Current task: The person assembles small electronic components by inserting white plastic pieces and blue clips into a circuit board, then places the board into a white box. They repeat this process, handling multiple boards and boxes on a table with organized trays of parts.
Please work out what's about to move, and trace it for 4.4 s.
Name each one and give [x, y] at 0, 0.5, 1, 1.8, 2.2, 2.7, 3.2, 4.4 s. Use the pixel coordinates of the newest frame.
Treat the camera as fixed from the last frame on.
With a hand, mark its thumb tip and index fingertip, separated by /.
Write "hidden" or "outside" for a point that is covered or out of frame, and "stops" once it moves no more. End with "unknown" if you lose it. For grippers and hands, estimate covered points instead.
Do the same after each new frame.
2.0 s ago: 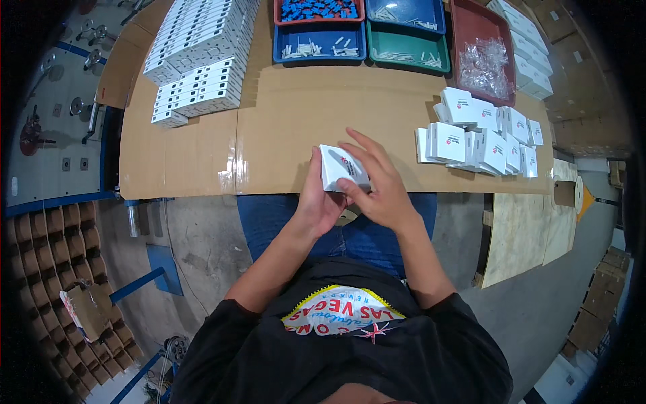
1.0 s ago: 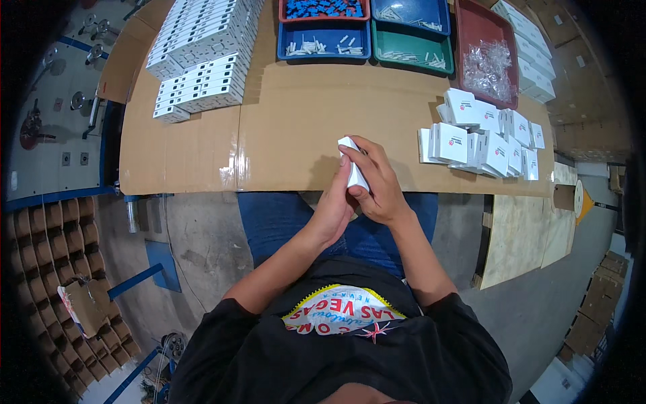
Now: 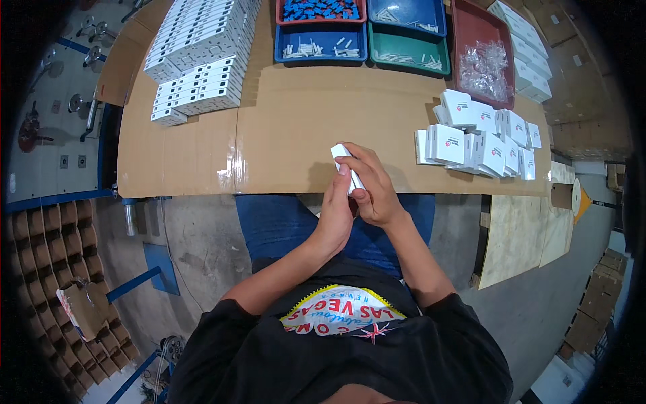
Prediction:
white plastic box base: [344, 168] [333, 165] [347, 164] [341, 146] [342, 149] [329, 150] [334, 148] [334, 161]
white square box lid: [352, 170] [341, 163] [351, 164] [348, 146] [348, 148] [335, 149] [340, 148] [339, 161]
left hand: [339, 164]/[361, 162] [339, 173]/[325, 134] [353, 186]/[337, 139] [343, 156]/[333, 121] [337, 158]/[333, 123] [322, 164]/[320, 128] [327, 166]/[320, 131] [340, 186]/[323, 143]
right hand: [352, 193]/[340, 156] [363, 170]/[358, 132] [349, 174]/[348, 138] [363, 159]/[346, 119] [364, 159]/[342, 121] [347, 159]/[331, 127] [335, 162]/[328, 129] [340, 174]/[331, 148]

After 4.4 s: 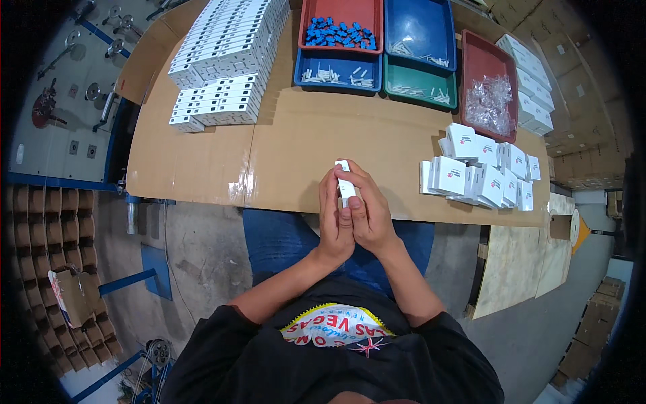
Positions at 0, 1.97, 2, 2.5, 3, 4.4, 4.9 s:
white plastic box base: [343, 185] [342, 181] [343, 182] [341, 184] [358, 187] [342, 183] [332, 189]
white square box lid: [348, 185] [352, 181] [353, 182] [351, 186] [365, 186] [348, 175] [337, 177]
left hand: [347, 209]/[334, 167] [337, 168]/[342, 151] [339, 169]/[343, 152] [326, 169]/[348, 167] [345, 179]/[355, 168] [317, 164]/[356, 168] [302, 158]/[355, 172]
right hand: [348, 197]/[342, 173] [378, 181]/[375, 181] [379, 178]/[375, 178] [339, 213]/[350, 166] [361, 189]/[366, 159] [344, 210]/[354, 167] [349, 210]/[349, 175]

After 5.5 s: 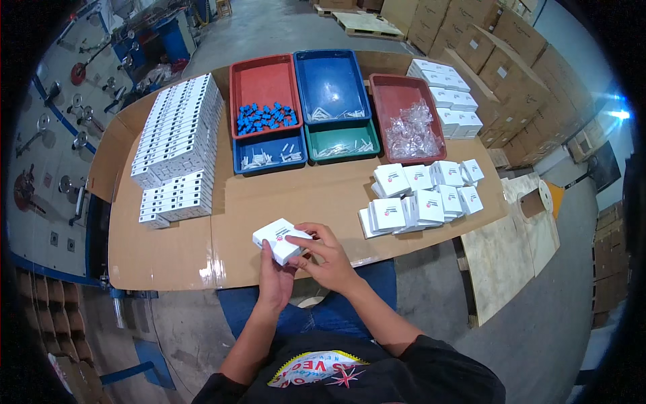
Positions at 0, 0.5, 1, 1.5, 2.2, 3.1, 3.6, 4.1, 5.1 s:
white plastic box base: [280, 248] [292, 253] [294, 249] [296, 246] [299, 244] [289, 254] [292, 246] [289, 251] [293, 251]
white square box lid: [283, 239] [298, 251] [299, 249] [301, 244] [303, 243] [297, 252] stops
left hand: [259, 241]/[281, 226] [276, 243]/[302, 238] [279, 244]/[304, 239] [283, 244]/[304, 237] [293, 247]/[317, 250] [278, 242]/[293, 233] [294, 261]/[281, 227] [292, 264]/[282, 237] [280, 245]/[304, 240]

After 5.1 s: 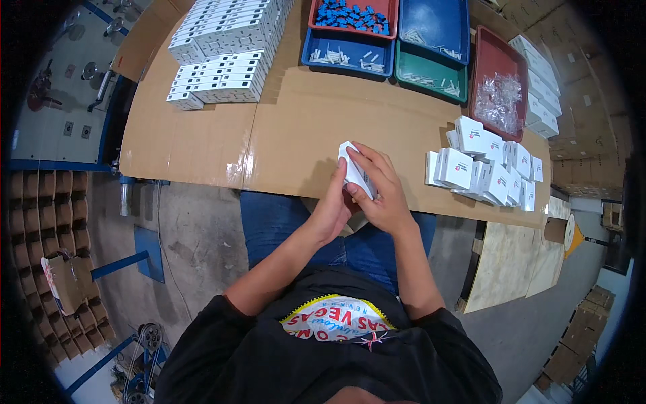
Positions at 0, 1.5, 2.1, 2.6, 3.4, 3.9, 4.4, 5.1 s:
white plastic box base: [352, 171] [351, 167] [335, 172] [354, 175] [353, 176] [349, 180] [348, 182] [351, 187]
white square box lid: [358, 170] [358, 162] [341, 170] [360, 175] stops
left hand: [341, 159]/[365, 162] [326, 154]/[348, 151] [319, 154]/[344, 155] [346, 167]/[370, 168] [347, 177]/[367, 176] [344, 182]/[365, 179] [332, 175]/[361, 175] [322, 162]/[362, 162]
right hand: [347, 188]/[350, 152] [356, 190]/[359, 156] [337, 203]/[347, 158] [346, 198]/[347, 157] [351, 195]/[347, 166] [353, 196]/[345, 171] [369, 194]/[362, 151] [349, 211]/[358, 163]

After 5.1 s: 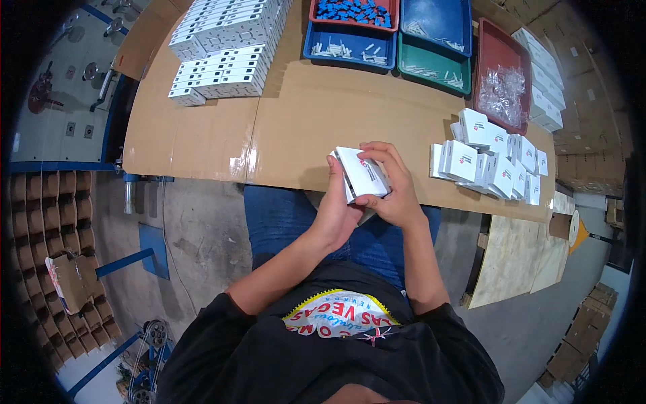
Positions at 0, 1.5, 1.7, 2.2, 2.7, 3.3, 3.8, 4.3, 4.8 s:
white plastic box base: [354, 179] [352, 174] [349, 181] [342, 183] [342, 187] [329, 178] [341, 182] [341, 187] [341, 166]
white square box lid: [363, 173] [343, 177] [339, 182] [333, 184] [334, 187] [341, 174] [352, 172] [351, 174] [354, 170]
left hand: [325, 155]/[366, 154] [367, 204]/[336, 144] [366, 212]/[337, 145] [359, 226]/[333, 149] [356, 228]/[332, 152] [307, 141]/[353, 150] [323, 152]/[358, 154] [324, 158]/[354, 159] [352, 184]/[332, 138]
right hand: [352, 203]/[362, 155] [357, 198]/[357, 144] [355, 178]/[349, 145] [346, 170]/[331, 157] [353, 171]/[330, 171] [339, 211]/[339, 156] [344, 202]/[345, 157] [347, 193]/[346, 159] [341, 192]/[344, 140]

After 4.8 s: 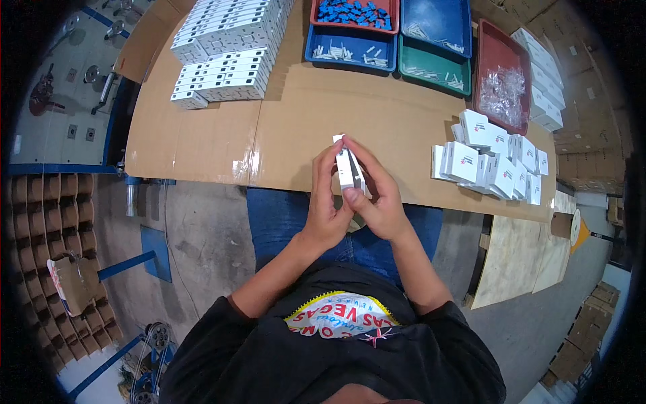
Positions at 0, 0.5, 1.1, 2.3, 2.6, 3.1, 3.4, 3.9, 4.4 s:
white plastic box base: [344, 169] [348, 180] [328, 168] [360, 186] [338, 170] [337, 154] [334, 148] stops
white square box lid: [357, 172] [363, 183] [346, 168] [371, 158] [404, 151] [388, 145] [381, 149] [384, 148] [386, 148]
left hand: [355, 187]/[336, 141] [360, 216]/[341, 152] [327, 157]/[348, 149] [337, 167]/[369, 164] [328, 160]/[337, 148] [341, 178]/[317, 132] [340, 172]/[313, 131] [345, 167]/[313, 130] [339, 158]/[306, 127]
right hand: [345, 194]/[347, 142] [359, 199]/[354, 156] [337, 191]/[348, 143] [388, 175]/[372, 150] [425, 144]/[405, 143] [390, 170]/[388, 168] [386, 169]/[385, 153] [380, 168]/[385, 153] [396, 164]/[401, 151]

